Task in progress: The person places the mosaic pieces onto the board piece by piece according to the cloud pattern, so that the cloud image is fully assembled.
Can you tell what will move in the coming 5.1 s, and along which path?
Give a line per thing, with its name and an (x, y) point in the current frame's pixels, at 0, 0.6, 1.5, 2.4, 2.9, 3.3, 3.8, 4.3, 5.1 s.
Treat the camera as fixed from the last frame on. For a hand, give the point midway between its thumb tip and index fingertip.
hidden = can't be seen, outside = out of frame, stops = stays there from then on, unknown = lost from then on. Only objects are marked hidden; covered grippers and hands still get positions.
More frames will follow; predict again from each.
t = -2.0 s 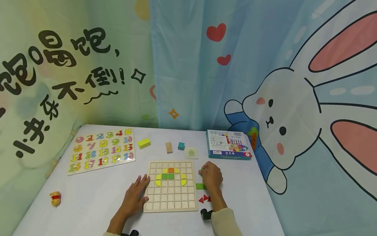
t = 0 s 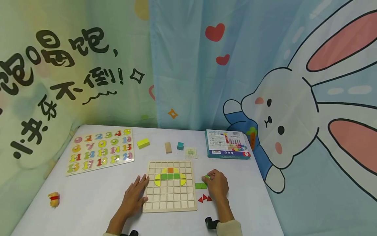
green square tile: (208, 178) (204, 175) (176, 182) stops
green square tile: (204, 186) (204, 186) (204, 186) (204, 186) (204, 183) (190, 181) (171, 182) stops
right hand: (210, 175) (204, 173) (182, 178) (206, 182) (206, 181) (191, 179) (177, 178) (176, 179) (201, 181)

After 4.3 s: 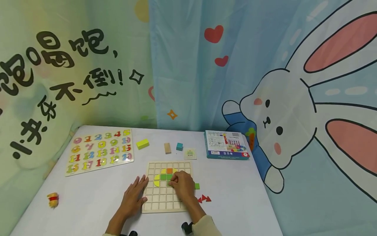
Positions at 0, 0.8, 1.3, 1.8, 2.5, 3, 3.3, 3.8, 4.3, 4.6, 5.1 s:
green square tile: (197, 186) (197, 186) (197, 184) (181, 183) (163, 183) stops
red triangle tile: (204, 198) (204, 198) (204, 198) (204, 198) (204, 198) (204, 198) (204, 197) (204, 196) (205, 193) (204, 191) (176, 187)
right hand: (175, 180) (200, 181) (202, 182) (186, 180) (169, 180) (176, 182) (196, 186) (207, 194) (205, 193) (204, 190) (178, 185)

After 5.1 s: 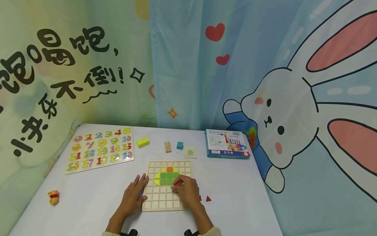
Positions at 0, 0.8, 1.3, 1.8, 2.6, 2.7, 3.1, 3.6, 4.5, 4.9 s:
red triangle tile: (176, 186) (164, 189) stops
red triangle tile: (200, 198) (200, 198) (200, 198) (199, 198) (199, 195) (198, 193) (185, 190) (171, 188) stops
right hand: (178, 184) (168, 186) (174, 189) (202, 193) (202, 193) (201, 192) (188, 187) (175, 185) (182, 187) (206, 192)

